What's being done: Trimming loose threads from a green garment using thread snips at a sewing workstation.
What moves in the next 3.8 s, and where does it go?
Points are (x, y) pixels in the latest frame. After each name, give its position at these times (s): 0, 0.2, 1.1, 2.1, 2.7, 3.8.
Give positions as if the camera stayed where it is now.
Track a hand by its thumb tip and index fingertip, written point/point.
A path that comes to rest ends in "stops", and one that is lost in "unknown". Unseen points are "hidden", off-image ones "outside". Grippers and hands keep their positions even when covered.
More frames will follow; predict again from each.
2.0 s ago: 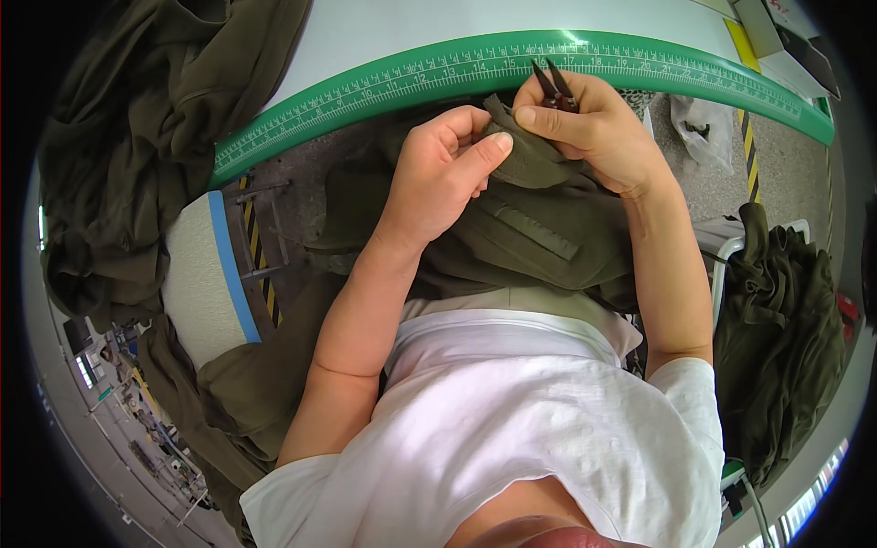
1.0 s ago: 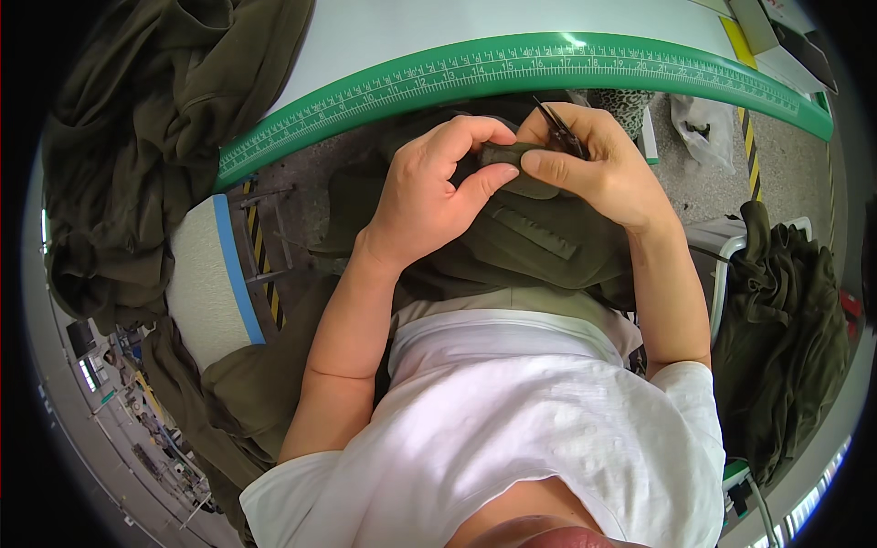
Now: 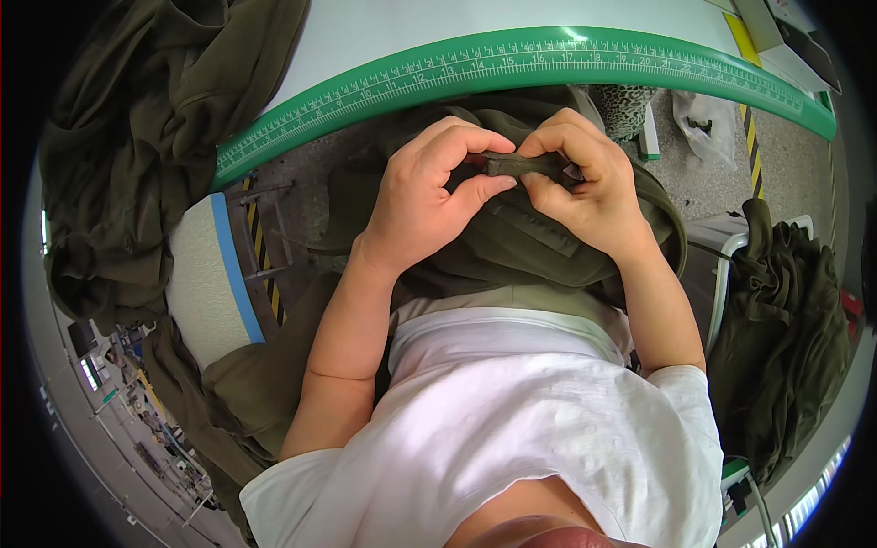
black thread snips: (574, 173) (575, 176) (575, 179) (594, 158) (537, 195) (532, 188)
left hand: (510, 183)/(504, 151) (509, 182)/(499, 157) (506, 182)/(505, 149) (491, 168)/(489, 155) (488, 170)/(488, 155) (483, 170)/(485, 152)
right hand: (536, 183)/(534, 155) (535, 182)/(533, 158) (533, 182)/(529, 160) (580, 175)/(573, 150) (526, 194)/(506, 195) (521, 188)/(501, 193)

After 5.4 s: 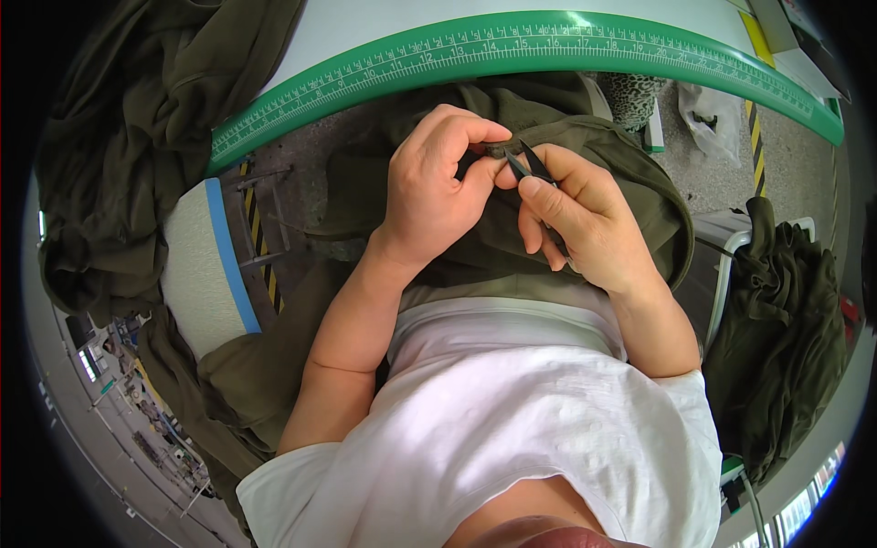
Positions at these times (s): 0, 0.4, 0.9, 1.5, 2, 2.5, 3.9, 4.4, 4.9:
black thread snips: hidden (537, 175) (539, 174) (540, 172) (536, 168) (538, 170) (559, 207) (559, 195) (585, 133)

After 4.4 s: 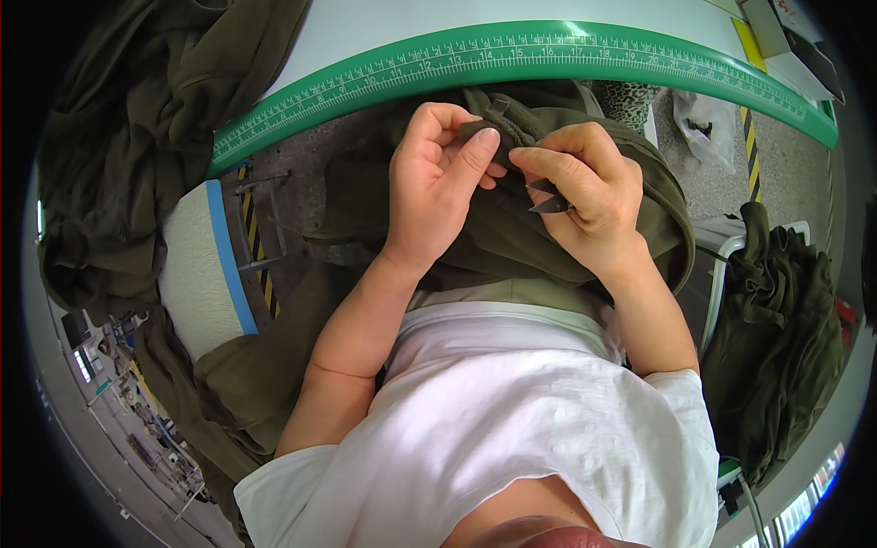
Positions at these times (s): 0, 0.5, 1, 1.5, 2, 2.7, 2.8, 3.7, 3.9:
black thread snips: (554, 200) (579, 140) (585, 126) (580, 122) (575, 116) (563, 125) stops
left hand: (493, 137)/(480, 123) (513, 145)/(506, 125) unknown
right hand: (544, 182)/(524, 156) (537, 152)/(548, 143) (538, 147)/(546, 157) (538, 149)/(542, 155) (538, 143)/(542, 147) (527, 147)/(536, 154) stops

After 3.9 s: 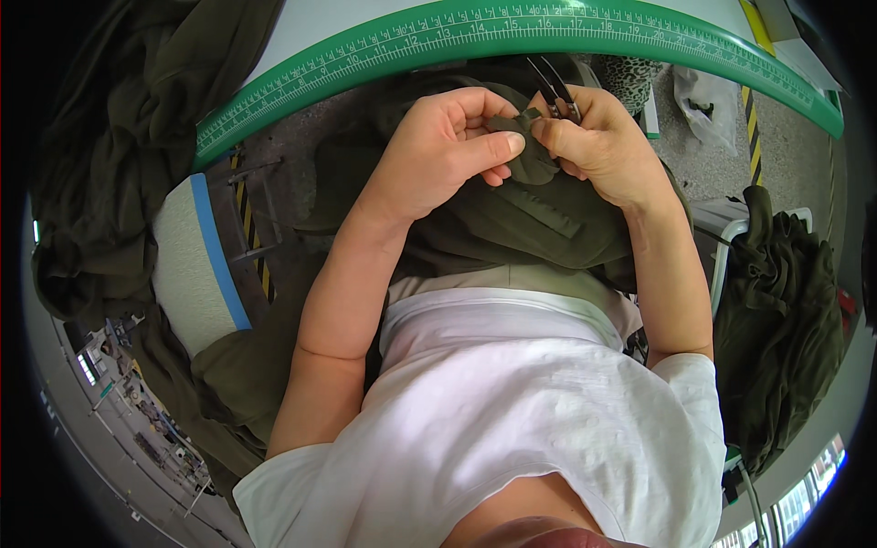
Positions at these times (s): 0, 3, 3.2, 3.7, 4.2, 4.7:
black thread snips: (562, 104) (588, 154) (583, 153) (580, 155) (579, 154) (579, 97)
left hand: (522, 140)/(523, 132) (530, 115)/(525, 115) (527, 116)/(524, 114) (525, 120)/(523, 114) (524, 119)/(522, 114) (521, 95)/(526, 86)
right hand: (530, 128)/(537, 137) (573, 113)/(562, 163) (568, 115)/(562, 162) (570, 122)/(565, 162) (570, 122)/(569, 162) (553, 97)/(565, 76)

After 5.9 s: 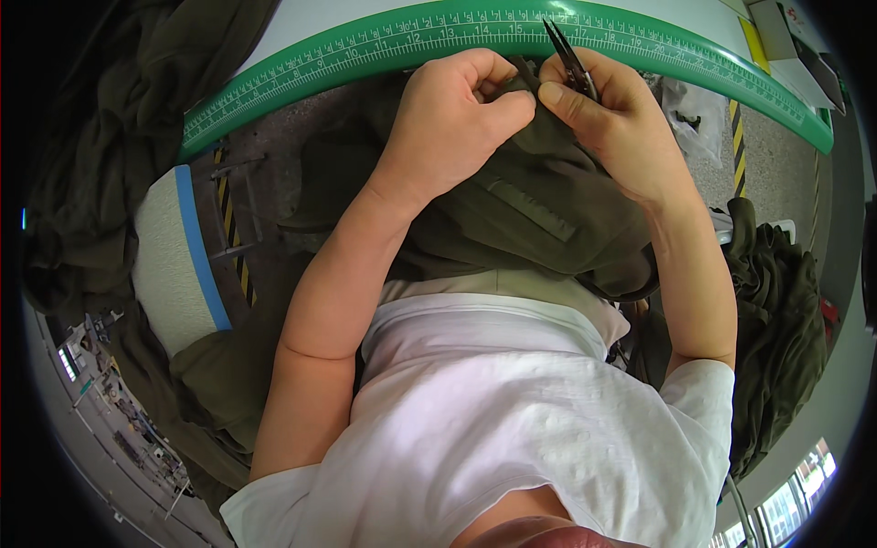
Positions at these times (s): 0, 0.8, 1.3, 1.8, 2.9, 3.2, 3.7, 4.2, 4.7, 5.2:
black thread snips: (577, 73) (572, 71) (575, 75) (561, 73) (545, 163) (540, 157) (538, 155) (532, 154) stops
olive green garment: (510, 203) (510, 201) (510, 202) (511, 201) (486, 196) (487, 197) (485, 199) (482, 218) (480, 228) (480, 227)
left hand: (525, 102)/(517, 106) (531, 105)/(532, 106) (527, 98)/(526, 104) (527, 102)/(516, 108) (500, 81)/(511, 102) (499, 87)/(508, 109) (499, 88)/(508, 112) (496, 91)/(505, 118) stops
right hand: (537, 90)/(545, 95) (541, 83)/(548, 97) (535, 90)/(545, 99) (532, 85)/(539, 93) (534, 150)/(500, 155) (529, 144)/(495, 156) (526, 142)/(494, 152) stops

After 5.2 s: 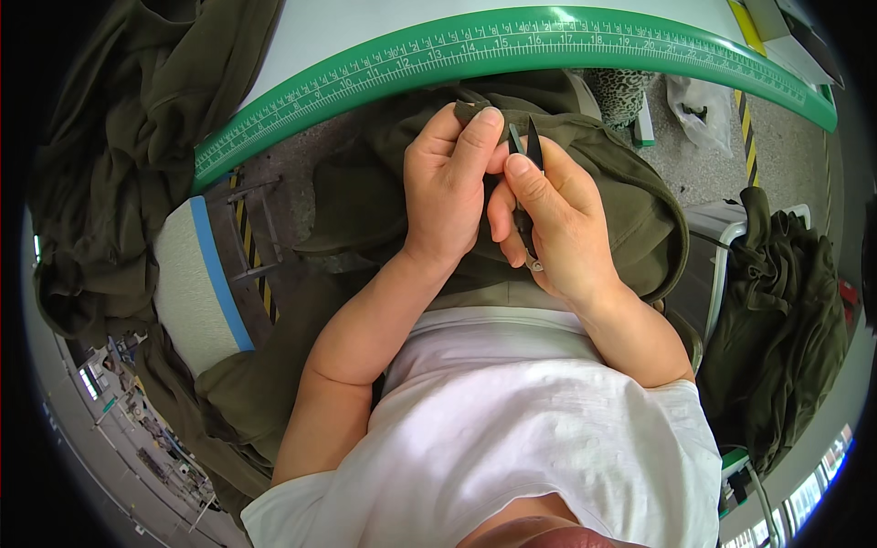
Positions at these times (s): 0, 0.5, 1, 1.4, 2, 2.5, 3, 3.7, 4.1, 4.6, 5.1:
black thread snips: (526, 164) (568, 145) (558, 115) (576, 92) (576, 94) (603, 100) (571, 182) (598, 87) (593, 84) (591, 170) (585, 177)
olive green garment: (482, 244) (506, 218) (510, 218) (508, 218) (513, 219) (511, 213) (504, 235) (523, 225) (520, 225) (517, 227) (516, 231)
left hand: (487, 114)/(499, 138) (492, 118)/(496, 118) (511, 127)/(504, 125) (515, 117)/(510, 115) (516, 114)/(513, 103) (504, 93)/(512, 73) (505, 102)/(498, 97) (525, 114)/(514, 116) (524, 110)/(517, 116) (529, 103)/(522, 112) (528, 110)/(521, 118)
right hand: (518, 153)/(491, 166) (535, 149)/(520, 151) (537, 121)/(541, 109) (536, 112)/(545, 117) (538, 117)/(549, 121) (561, 121)/(568, 112) (538, 162)/(543, 151) (548, 107)/(559, 103) (552, 96)/(554, 98) (611, 132)/(557, 161) (597, 135)/(553, 165)

